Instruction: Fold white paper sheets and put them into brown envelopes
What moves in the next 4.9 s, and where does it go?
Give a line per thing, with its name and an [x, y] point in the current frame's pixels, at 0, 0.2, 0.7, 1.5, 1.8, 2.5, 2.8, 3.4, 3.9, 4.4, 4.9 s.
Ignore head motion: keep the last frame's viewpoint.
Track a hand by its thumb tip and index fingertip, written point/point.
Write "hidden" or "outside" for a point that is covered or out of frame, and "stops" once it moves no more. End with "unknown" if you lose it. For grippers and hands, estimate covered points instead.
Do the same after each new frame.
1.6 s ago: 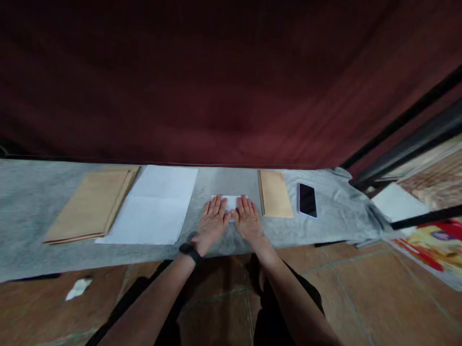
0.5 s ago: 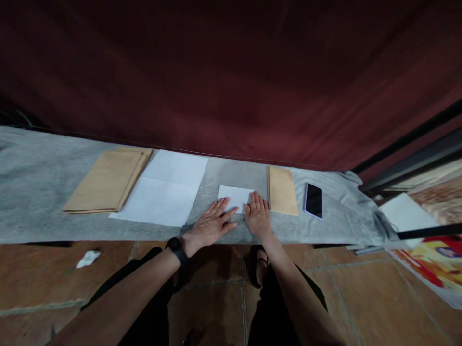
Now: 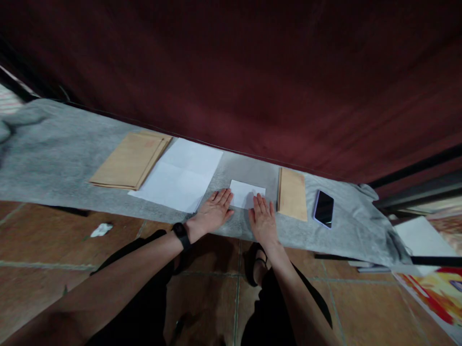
folded white paper: [247, 196] [247, 196] [247, 196] [250, 189] [241, 175] [242, 198] stops
left hand: [232, 211]/[233, 196] [231, 208]/[233, 197] [232, 209]/[241, 205] [237, 195]/[240, 199] [243, 193]/[241, 193] [251, 212]/[252, 197] [248, 215]/[248, 199] [236, 204]/[232, 190] [247, 204]/[247, 191] [249, 205]/[247, 191] [245, 202]/[243, 190]
right hand: [252, 212]/[253, 198] [246, 213]/[246, 201] [249, 211]/[249, 200] [264, 199]/[270, 185] [259, 196]/[256, 192] [259, 207]/[258, 199] [261, 203]/[262, 194] [247, 212]/[256, 199] [254, 204]/[259, 194] [261, 197]/[263, 195] [263, 195]/[262, 191]

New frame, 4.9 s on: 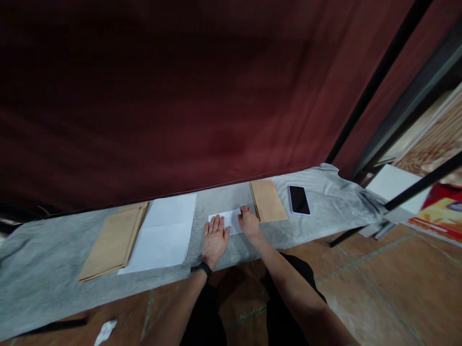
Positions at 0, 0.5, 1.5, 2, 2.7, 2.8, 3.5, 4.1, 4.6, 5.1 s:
left hand: [227, 230]/[223, 219] [228, 230]/[223, 219] [231, 251]/[232, 236] [231, 252]/[224, 235] [237, 246]/[235, 231] [236, 248]/[233, 232] [227, 259]/[217, 238] [234, 235]/[233, 222] [234, 236]/[233, 222] [223, 228]/[220, 216]
right hand: [242, 216]/[241, 212] [242, 215]/[241, 207] [233, 235]/[231, 223] [236, 246]/[236, 231] [242, 243]/[237, 232] [239, 240]/[236, 229] [235, 249]/[237, 230] [236, 248]/[237, 230] [233, 230]/[230, 220] [233, 224]/[234, 213]

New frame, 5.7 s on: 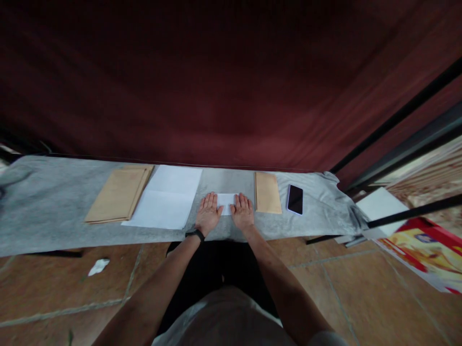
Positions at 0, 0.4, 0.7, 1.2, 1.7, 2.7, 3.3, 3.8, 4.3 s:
left hand: [222, 206]/[215, 196] [230, 204]/[228, 196] [224, 209]/[221, 197] [221, 210]/[219, 198] [224, 211]/[221, 199] [229, 228]/[223, 211] [223, 227]/[218, 211] [234, 212]/[231, 201] [219, 207]/[214, 196]
right hand: [232, 206]/[237, 195] [233, 206]/[237, 196] [233, 205]/[237, 195] [221, 218]/[225, 207] [233, 222]/[238, 209] [235, 223]/[238, 210] [224, 217]/[225, 206] [230, 217]/[229, 204] [228, 216]/[231, 203]

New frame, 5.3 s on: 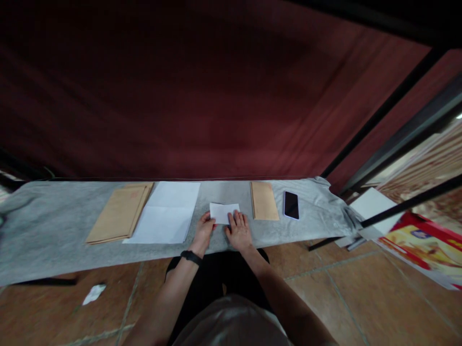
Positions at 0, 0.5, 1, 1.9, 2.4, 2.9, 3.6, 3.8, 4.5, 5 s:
left hand: [217, 219]/[214, 213] [220, 221]/[215, 215] [211, 224]/[206, 208] [233, 244]/[236, 230] [232, 247]/[235, 230] [229, 245]/[230, 231] [224, 233]/[221, 220] [229, 226]/[227, 214] stops
right hand: [227, 228]/[230, 215] [229, 217]/[222, 217] [241, 218]/[241, 218] [241, 224]/[240, 220] [241, 226]/[239, 221] [226, 234]/[224, 223] [231, 240]/[234, 225] [231, 239]/[234, 225] [228, 221]/[227, 211] [231, 221]/[232, 210]

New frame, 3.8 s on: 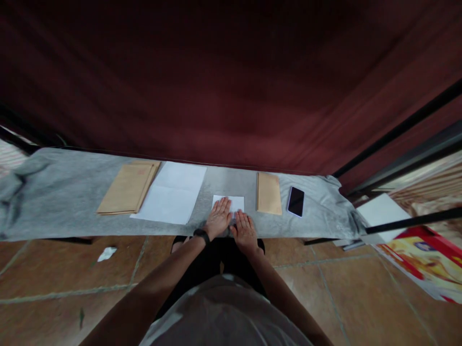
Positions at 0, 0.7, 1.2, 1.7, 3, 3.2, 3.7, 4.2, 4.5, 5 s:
left hand: [231, 214]/[230, 202] [228, 213]/[229, 201] [229, 215]/[228, 201] [225, 215]/[222, 200] [225, 228]/[224, 212] [225, 228]/[226, 213] [227, 224]/[225, 210] [230, 213]/[228, 201] [226, 212]/[224, 199] [226, 213]/[224, 200]
right hand: [232, 227]/[236, 214] [230, 209]/[230, 199] [233, 209]/[235, 199] [236, 210]/[241, 199] [234, 214]/[236, 201] [227, 223]/[228, 211] [232, 226]/[236, 212] [233, 225]/[236, 212] [234, 221]/[236, 211] [232, 209]/[234, 199]

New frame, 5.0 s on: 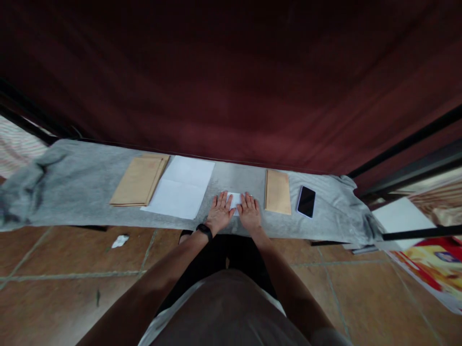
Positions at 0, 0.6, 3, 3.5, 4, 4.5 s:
brown envelope: [136, 181] [136, 181] [151, 204] [198, 213] [206, 214] [213, 218]
left hand: [234, 210]/[232, 196] [228, 215]/[225, 200] [172, 217]/[166, 215] [217, 229]/[210, 229] [225, 236]/[224, 236] [221, 235]/[231, 207]
right hand: [239, 207]/[242, 196] [241, 208]/[246, 197] [241, 208]/[246, 198] [222, 221]/[220, 219] [231, 222]/[230, 221] [240, 224]/[237, 222]

